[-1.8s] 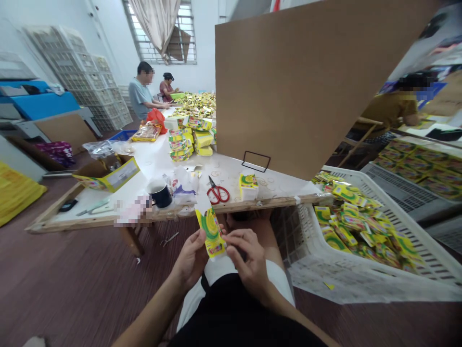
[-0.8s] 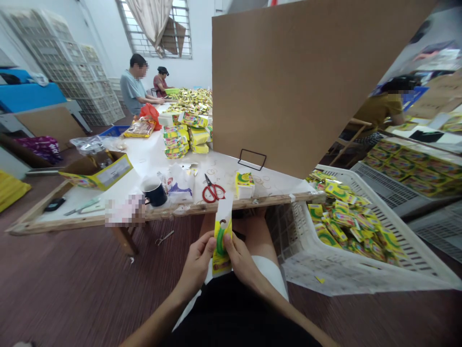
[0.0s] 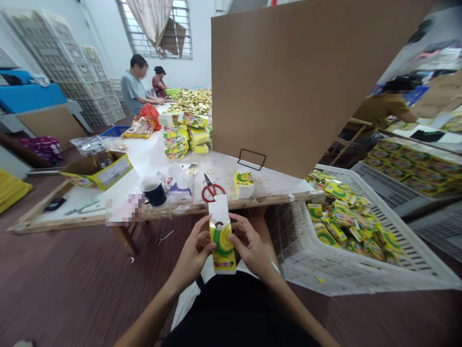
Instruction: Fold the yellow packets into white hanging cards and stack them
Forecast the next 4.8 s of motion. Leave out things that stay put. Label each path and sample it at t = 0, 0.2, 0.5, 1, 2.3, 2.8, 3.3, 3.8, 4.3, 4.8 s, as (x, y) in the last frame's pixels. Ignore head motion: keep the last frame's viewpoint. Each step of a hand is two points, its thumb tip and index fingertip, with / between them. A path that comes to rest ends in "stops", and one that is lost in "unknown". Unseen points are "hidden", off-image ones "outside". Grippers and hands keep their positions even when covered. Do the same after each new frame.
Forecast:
yellow and green packet carton: (222, 241) (225, 253) (225, 249) (224, 254) hidden hidden hidden hidden hidden hidden
yellow and green packet carton: (244, 178) (244, 178) (244, 178) (244, 178) (244, 178) (239, 186) (217, 229) (219, 227) (227, 255) (223, 249)
left hand: (218, 243)/(211, 217) (222, 253)/(218, 236) (221, 251)/(212, 222) (221, 249)/(220, 228) (228, 247)/(226, 229) (206, 223)/(218, 220) (210, 228)/(218, 224) (217, 234)/(212, 220) (222, 256)/(217, 236) (219, 248)/(216, 225)
right hand: (230, 236)/(229, 216) (231, 235)/(229, 240) (232, 232)/(231, 214) (229, 239)/(226, 227) (244, 186)/(249, 178) (230, 209)/(227, 213) (225, 224)/(220, 218) (226, 227)/(223, 226) (229, 234)/(227, 238) (231, 229)/(224, 224)

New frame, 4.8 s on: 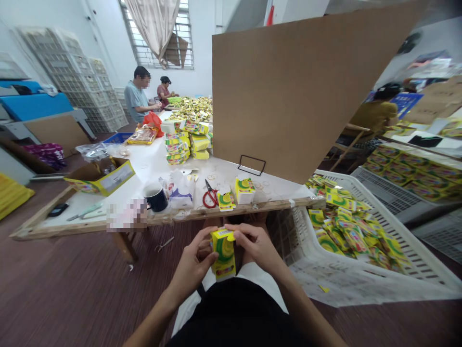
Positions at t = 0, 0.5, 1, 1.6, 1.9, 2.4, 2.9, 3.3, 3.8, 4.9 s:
yellow and green packet carton: (224, 254) (224, 254) (236, 239) hidden hidden hidden hidden hidden hidden hidden
yellow and green packet carton: (226, 200) (226, 200) (226, 200) (226, 199) (206, 228) (210, 241) (218, 243) (225, 249) (228, 259) (228, 258)
left hand: (220, 254)/(217, 230) (223, 255)/(219, 229) (222, 250)/(214, 223) (217, 246)/(215, 231) (200, 226)/(214, 225) (204, 232)/(215, 230) (216, 238)/(220, 232) (222, 252)/(218, 226) (225, 257)/(221, 231) (226, 257)/(220, 232)
right hand: (232, 234)/(225, 229) (227, 243)/(225, 228) (253, 223)/(249, 220) (232, 206)/(226, 203) (227, 238)/(215, 229) (222, 256)/(216, 236) (223, 237)/(223, 243) (231, 238)/(227, 226) (237, 233)/(229, 227) (229, 240)/(224, 228)

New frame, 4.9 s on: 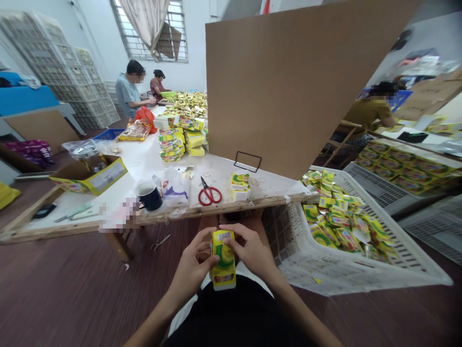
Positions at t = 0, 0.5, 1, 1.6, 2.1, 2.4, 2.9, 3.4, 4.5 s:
yellow and green packet carton: (240, 179) (240, 179) (240, 179) (238, 184) (242, 184) (201, 226) (209, 233) (215, 233) (223, 253)
left hand: (221, 258)/(215, 232) (221, 255)/(216, 231) (224, 251)/(218, 228) (222, 250)/(220, 232) (220, 246)/(220, 234) (189, 222)/(208, 218) (204, 233)/(211, 226) (212, 238)/(212, 228) (219, 248)/(217, 230)
right hand: (225, 240)/(219, 228) (224, 236)/(218, 230) (272, 179)/(274, 172) (232, 195)/(238, 182) (245, 188)/(241, 189) (212, 244)/(200, 234) (222, 240)/(219, 223) (220, 232)/(217, 242) (231, 232)/(224, 231)

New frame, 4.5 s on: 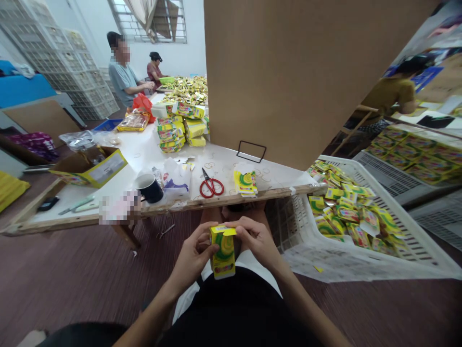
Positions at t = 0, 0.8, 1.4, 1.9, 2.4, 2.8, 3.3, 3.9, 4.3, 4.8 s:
yellow and green packet carton: (245, 180) (245, 180) (245, 180) (245, 180) (245, 180) (245, 180) (244, 180) (244, 180) (252, 173) (202, 229)
left hand: (219, 244)/(218, 225) (227, 247)/(225, 228) (239, 253)/(236, 235) (234, 251)/(234, 239) (230, 251)/(231, 241) (230, 251)/(231, 240) (230, 252)/(230, 241) (230, 255)/(231, 243) (222, 241)/(226, 234) (185, 223)/(212, 216)
right hand: (233, 229)/(225, 227) (232, 234)/(224, 226) (266, 189)/(268, 180) (244, 192)/(246, 184) (244, 191)/(245, 193) (245, 192)/(244, 192) (242, 189)/(242, 183) (245, 187)/(244, 187) (261, 175)/(255, 171) (219, 262)/(212, 259)

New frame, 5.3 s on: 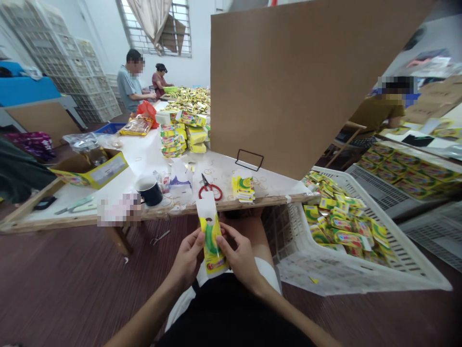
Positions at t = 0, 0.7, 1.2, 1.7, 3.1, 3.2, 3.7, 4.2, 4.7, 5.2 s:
yellow and green packet carton: (212, 239) (220, 237) (225, 253) (222, 251) (222, 256) (223, 256) (217, 264) hidden hidden hidden
yellow and green packet carton: (243, 184) (243, 184) (243, 184) (243, 184) (243, 184) (243, 184) (243, 184) (243, 184) (249, 178) (206, 239)
left hand: (207, 233)/(216, 227) (217, 242)/(208, 216) (221, 250)/(215, 223) (220, 248)/(216, 224) (218, 251)/(216, 225) (219, 251)/(217, 227) (215, 243)/(217, 238) (220, 243)/(218, 228) (214, 239)/(215, 230) (199, 233)/(212, 226)
right hand: (217, 237)/(216, 221) (228, 235)/(225, 214) (232, 226)/(225, 219) (226, 236)/(224, 222) (228, 233)/(219, 222) (227, 234)/(219, 223) (218, 241)/(213, 238) (265, 184)/(270, 183) (254, 185)/(254, 186) (218, 238)/(221, 234)

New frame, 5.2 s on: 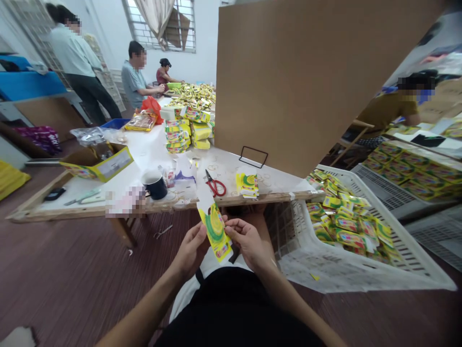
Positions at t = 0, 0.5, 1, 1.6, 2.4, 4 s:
yellow and green packet carton: (215, 229) (216, 230) (222, 237) (233, 256) (227, 248) hidden
left hand: (207, 225)/(219, 219) (214, 227)/(219, 220) (221, 238)/(205, 209) (229, 249)/(219, 217) (227, 243)/(224, 221) (225, 230)/(222, 220)
right hand: (225, 230)/(227, 227) (225, 233)/(225, 233) (232, 236)/(234, 210) (238, 226)/(233, 221) (227, 234)/(227, 220) unknown

